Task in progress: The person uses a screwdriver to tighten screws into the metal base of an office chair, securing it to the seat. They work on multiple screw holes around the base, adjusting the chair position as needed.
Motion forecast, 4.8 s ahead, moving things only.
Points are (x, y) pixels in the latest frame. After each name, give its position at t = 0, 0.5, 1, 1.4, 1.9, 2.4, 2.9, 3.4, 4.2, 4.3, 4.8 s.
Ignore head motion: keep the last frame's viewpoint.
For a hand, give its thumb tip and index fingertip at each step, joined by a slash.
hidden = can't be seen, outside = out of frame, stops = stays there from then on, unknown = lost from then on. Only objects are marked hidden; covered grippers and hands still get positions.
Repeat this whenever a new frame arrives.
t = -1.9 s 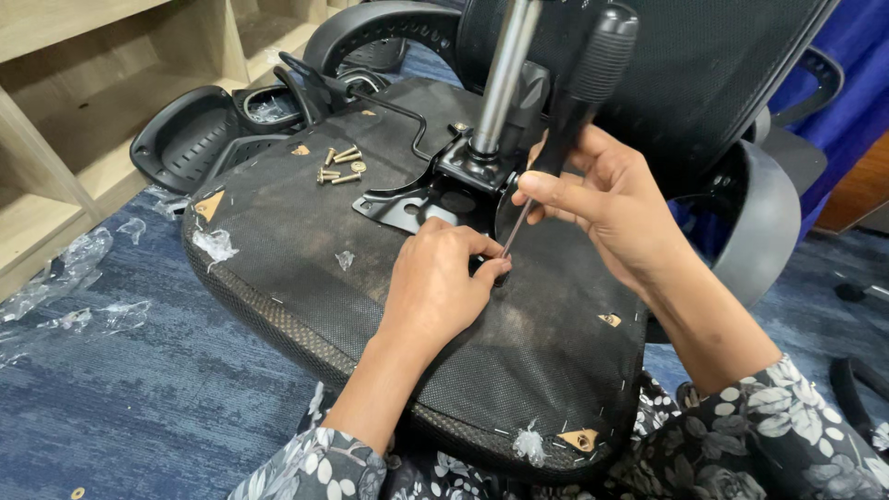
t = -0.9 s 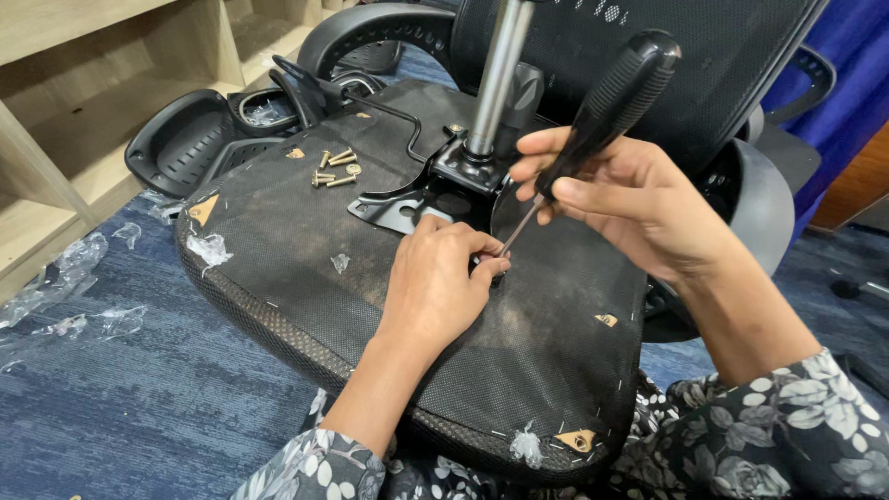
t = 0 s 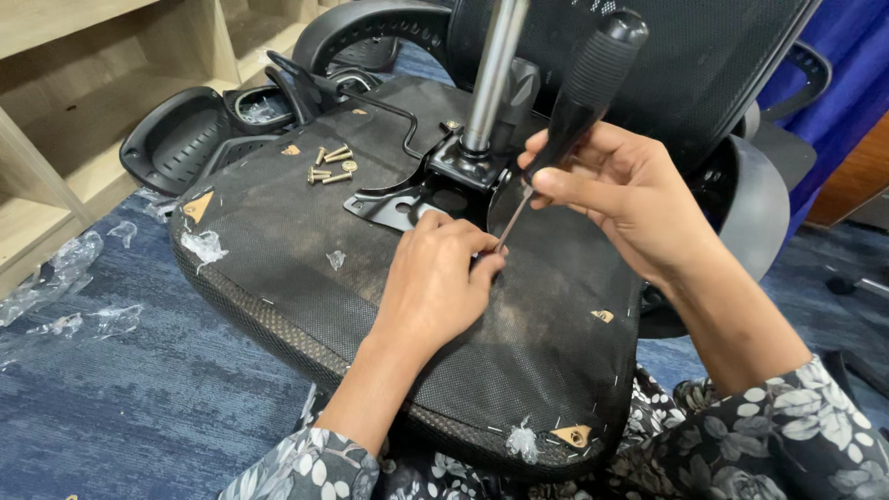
black-handled screwdriver: (563, 136) (565, 142) (550, 140) (569, 144) (559, 139) (572, 136) (543, 136) (582, 151) (587, 169) (586, 165) (550, 134)
right hand: (545, 179)/(532, 143) (525, 185)/(514, 157) (515, 194)/(517, 168) (524, 187)/(521, 156) (529, 196)/(533, 154) (575, 161)/(535, 136) (510, 184)/(539, 176) (549, 185)/(530, 146) (511, 196)/(520, 172) (507, 200)/(521, 167) (549, 181)/(520, 140)

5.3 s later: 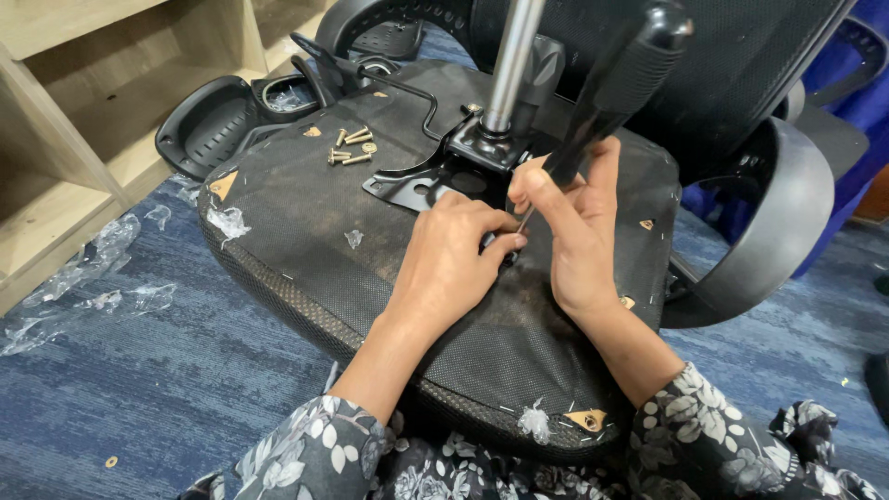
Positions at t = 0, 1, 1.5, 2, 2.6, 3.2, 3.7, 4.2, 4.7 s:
black-handled screwdriver: (586, 131) (588, 121) (592, 121) (585, 123) (577, 120) (563, 121) (538, 130) (575, 134) (564, 132)
left hand: (521, 238)/(514, 229) (520, 241)/(510, 230) (519, 236)/(511, 229) (516, 241)/(509, 231) (520, 247)/(501, 231) (511, 245)/(500, 243) (509, 243)/(506, 243) (500, 242)/(510, 250) (497, 246)/(508, 253)
right hand: (535, 172)/(562, 139) (575, 164)/(567, 145) (602, 147)/(551, 135) (574, 174)/(553, 151) (573, 168)/(550, 138) (573, 147)/(528, 129) (546, 161)/(530, 124) (574, 138)/(527, 116) (566, 157)/(541, 130)

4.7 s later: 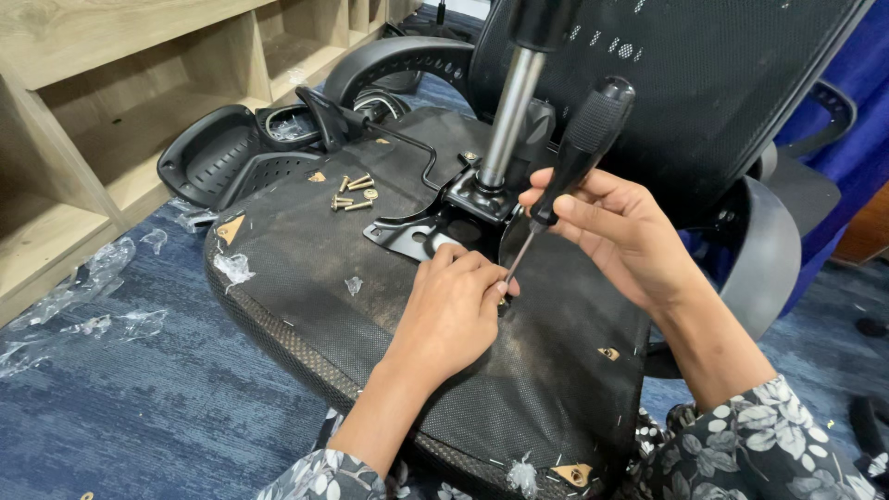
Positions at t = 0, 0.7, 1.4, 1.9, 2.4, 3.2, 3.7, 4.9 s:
black-handled screwdriver: (564, 181) (590, 212) (657, 189) (598, 273) (594, 287) (605, 285) (605, 285) (660, 200)
black office chair seat with metal base and post: (454, 265) (467, 281) (482, 293) stops
brass screw: (501, 301) (531, 318) (562, 336) stops
left hand: (499, 284)/(509, 292) (549, 322)/(559, 332) (464, 266)/(467, 245) (428, 251)/(434, 247) (430, 260)/(436, 254) (400, 269)/(410, 251) (401, 288)/(419, 270) (538, 294)/(551, 287)
right hand: (566, 204)/(543, 177) (596, 230)/(573, 210) (669, 193)/(644, 177) (606, 242)/(580, 260) (593, 256)/(573, 277) (612, 254)/(583, 271) (608, 255)/(582, 272) (671, 188)/(641, 176)

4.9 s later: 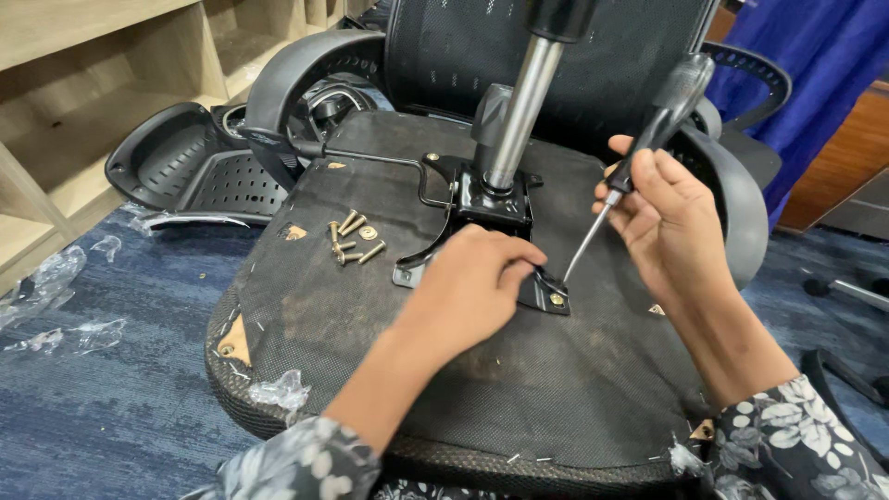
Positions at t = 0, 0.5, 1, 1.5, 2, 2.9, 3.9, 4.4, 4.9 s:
black-handled screwdriver: (633, 167) (608, 168) (611, 168) (619, 171) (626, 170) (628, 175) (604, 171) (618, 171) (614, 172)
left hand: (525, 265)/(536, 259) (557, 270)/(566, 254) (560, 270)/(567, 252) (562, 269)/(569, 252) (567, 276)/(569, 261) (571, 283)/(572, 272) (577, 271)/(571, 268) (578, 265)/(573, 256) (577, 263)/(572, 257)
right hand: (644, 154)/(615, 145) (621, 168)/(594, 146) (621, 170)/(600, 149) (626, 175)/(610, 154) (624, 186)/(611, 168) (611, 196)/(602, 178) (604, 197)/(576, 166) (603, 207)/(599, 173) (627, 194)/(588, 161)

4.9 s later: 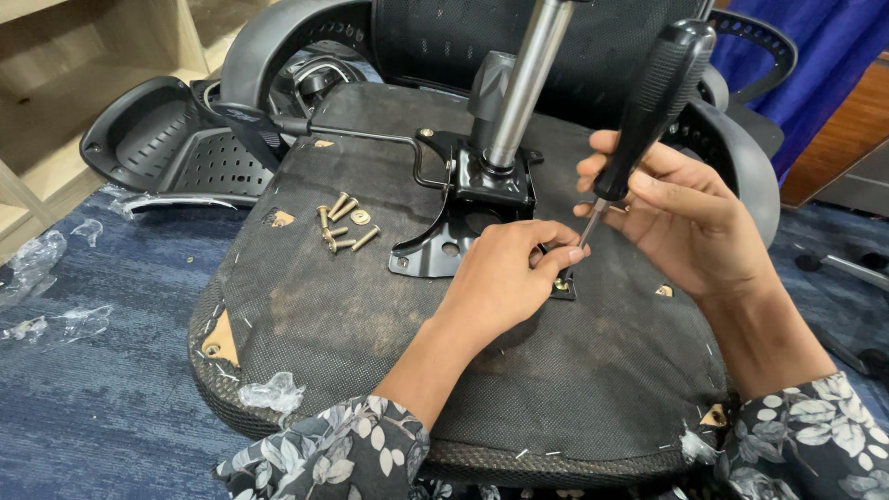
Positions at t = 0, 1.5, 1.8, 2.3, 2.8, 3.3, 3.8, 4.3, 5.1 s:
left hand: (583, 251)/(578, 245) (575, 257)/(584, 247) (571, 260)/(576, 256) (565, 254)/(581, 253) (564, 256)/(577, 260) (569, 257)/(579, 262) (565, 257)/(580, 258) (597, 289)/(580, 279) (575, 290)/(578, 270)
right hand: (640, 177)/(597, 140) (622, 178)/(622, 144) (618, 184)/(610, 145) (616, 187)/(608, 159) (630, 187)/(594, 140) (621, 184)/(599, 153) (621, 184)/(608, 157) (621, 187)/(623, 137) (641, 173)/(630, 119)

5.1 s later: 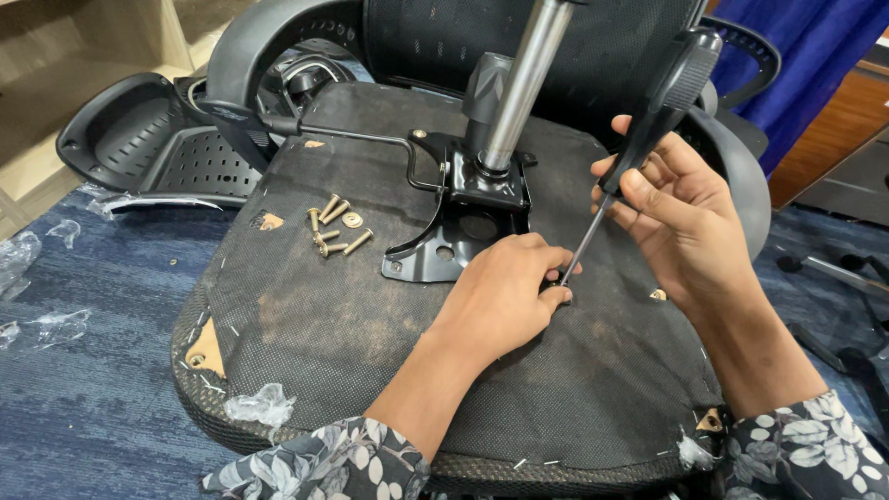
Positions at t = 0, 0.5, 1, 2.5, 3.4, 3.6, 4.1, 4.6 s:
black-handled screwdriver: (631, 158) (626, 155) (625, 154) (584, 156) (514, 213) (516, 218) (520, 215) (525, 218)
left hand: (567, 293)/(569, 272) (569, 291)/(565, 271) (565, 290)/(563, 274) (563, 273)/(549, 240) (434, 224)/(415, 174) (434, 230)/(419, 174) (431, 237)/(423, 180) (428, 247)/(424, 198)
right hand: (632, 177)/(621, 124) (623, 180)/(613, 128) (627, 183)/(605, 124) (582, 190)/(567, 149) (504, 224)/(507, 185) (507, 222)/(513, 181) (515, 228)/(514, 183) (518, 231)/(516, 183)

